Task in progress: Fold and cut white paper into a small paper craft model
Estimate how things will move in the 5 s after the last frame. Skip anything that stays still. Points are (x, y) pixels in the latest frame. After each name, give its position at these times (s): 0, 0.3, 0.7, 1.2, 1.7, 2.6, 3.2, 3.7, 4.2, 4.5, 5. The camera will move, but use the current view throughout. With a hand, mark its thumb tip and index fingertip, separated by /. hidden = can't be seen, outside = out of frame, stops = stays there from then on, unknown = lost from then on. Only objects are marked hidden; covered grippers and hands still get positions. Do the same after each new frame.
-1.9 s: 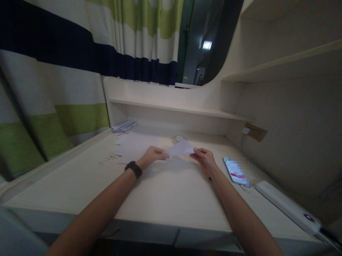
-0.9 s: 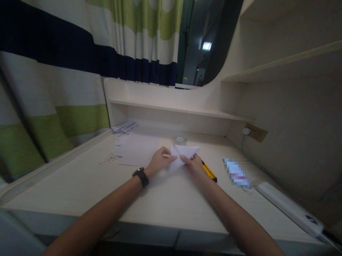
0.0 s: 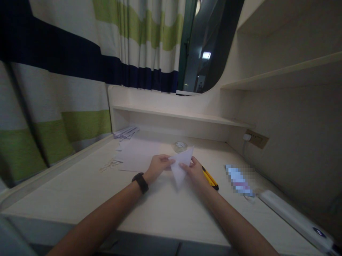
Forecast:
folded white paper: (181, 164) (182, 165) (182, 167) (185, 169) stops
right hand: (181, 164)/(185, 157) (182, 162)/(186, 156) (185, 160)/(188, 155) (190, 155)/(190, 155) (197, 151)/(196, 154) (202, 148)/(200, 150) (201, 149)/(198, 151) (193, 156)/(192, 157) (199, 152)/(200, 156) (200, 151)/(200, 155) (197, 152)/(196, 158)

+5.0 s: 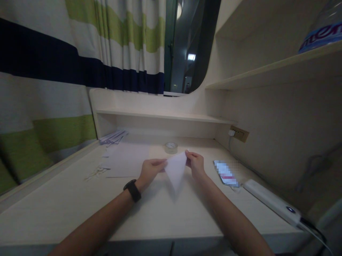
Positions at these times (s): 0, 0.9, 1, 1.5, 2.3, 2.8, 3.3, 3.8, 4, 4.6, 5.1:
folded white paper: (176, 168) (175, 168) (175, 168) (176, 171) (170, 160) (170, 158) (165, 173) (162, 171) (162, 171) (159, 169) (157, 167)
left hand: (167, 163)/(167, 161) (168, 163)/(167, 161) (167, 163)/(167, 161) (169, 166)/(168, 163) (162, 159)/(161, 156) (161, 158)/(160, 156) (163, 161)/(165, 163) (164, 164)/(163, 164) (163, 164)/(162, 163) (160, 160)/(159, 159) (159, 159)/(157, 158)
right hand: (185, 151)/(185, 156) (182, 154)/(184, 159) (183, 153)/(183, 158) (186, 153)/(186, 154) (174, 160)/(175, 165) (175, 160)/(175, 163) (171, 169)/(173, 171) (169, 170)/(173, 174) (169, 170)/(173, 174) (168, 172)/(174, 177) (168, 177)/(172, 181)

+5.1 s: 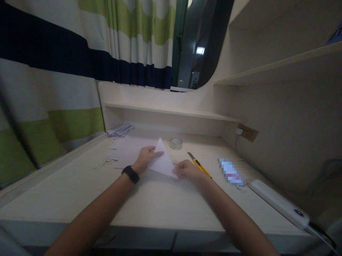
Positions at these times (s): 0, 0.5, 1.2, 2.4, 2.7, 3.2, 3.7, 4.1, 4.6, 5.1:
folded white paper: (162, 161) (161, 160) (165, 163) (165, 187) (160, 179) (159, 178) (171, 188) (174, 189) (178, 197) (177, 192)
left hand: (165, 153)/(163, 152) (163, 152)/(162, 151) (168, 155)/(165, 155) (167, 175)/(166, 177) (161, 169)/(160, 172) (158, 168)/(158, 170) (169, 176)/(168, 179) (167, 178)/(166, 180) (171, 184)/(170, 185) (170, 179)/(169, 182)
right hand: (173, 171)/(177, 175) (173, 175)/(176, 177) (175, 161)/(173, 163) (174, 178)/(174, 181) (177, 176)/(177, 179) (186, 171)/(184, 173) (178, 177)/(179, 178) (181, 178)/(182, 177) (177, 183)/(177, 185) (175, 181)/(176, 182)

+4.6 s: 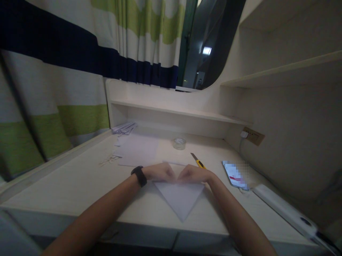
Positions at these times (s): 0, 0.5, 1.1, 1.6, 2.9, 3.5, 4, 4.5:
folded white paper: (182, 197) (181, 192) (186, 187) (189, 185) (168, 178) (176, 163) (178, 170) (191, 162)
left hand: (175, 184)/(174, 185) (174, 179)/(172, 181) (168, 175)/(167, 177) (164, 171)/(163, 174) (161, 166)/(160, 167) (168, 158)/(164, 164) (175, 165)/(171, 170) (172, 164)/(172, 167)
right hand: (181, 184)/(180, 185) (179, 181)/(180, 183) (184, 178)/(185, 180) (189, 175)/(189, 177) (192, 173)/(190, 174) (185, 157)/(182, 157) (182, 158)/(182, 161) (194, 151)/(195, 153)

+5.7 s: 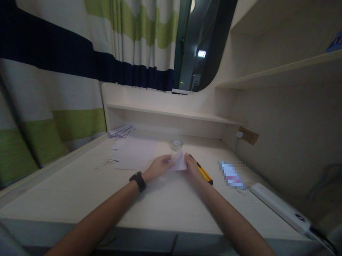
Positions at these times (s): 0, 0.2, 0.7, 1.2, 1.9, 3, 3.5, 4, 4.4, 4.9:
folded white paper: (178, 162) (173, 159) (169, 159) (168, 157) (172, 159) (171, 150) (171, 154) (173, 156) (175, 162) (177, 160)
left hand: (175, 163)/(175, 158) (167, 153)/(171, 156) (166, 158)/(167, 153) (164, 158)/(167, 152) (160, 155)/(161, 153) (166, 155)/(167, 158) (171, 163)/(171, 163) (170, 163)/(168, 164) (165, 155)/(165, 157) (160, 149)/(160, 152)

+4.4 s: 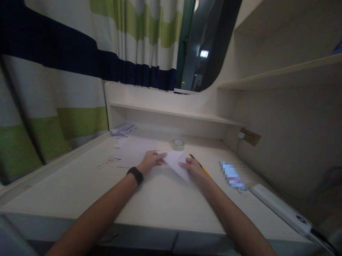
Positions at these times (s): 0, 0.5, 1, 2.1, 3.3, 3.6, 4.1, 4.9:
folded white paper: (177, 161) (178, 159) (169, 183) (176, 177) (177, 179) (178, 179) (179, 180) (181, 182)
yellow utility knife: (203, 169) (203, 169) (203, 169) (197, 161) (198, 188) (197, 191) stops
left hand: (167, 155)/(166, 156) (162, 148)/(162, 152) (172, 171)/(174, 164) (175, 177)/(174, 168) (172, 171)/(173, 165) (171, 169)/(171, 165) (173, 171)/(176, 165) (178, 189)/(182, 181)
right hand: (180, 164)/(179, 162) (184, 161)/(183, 163) (177, 178)/(180, 178) (200, 164)/(199, 164) (198, 190)/(195, 189) (201, 192)/(196, 190) (202, 193)/(197, 191) (199, 196)/(195, 193)

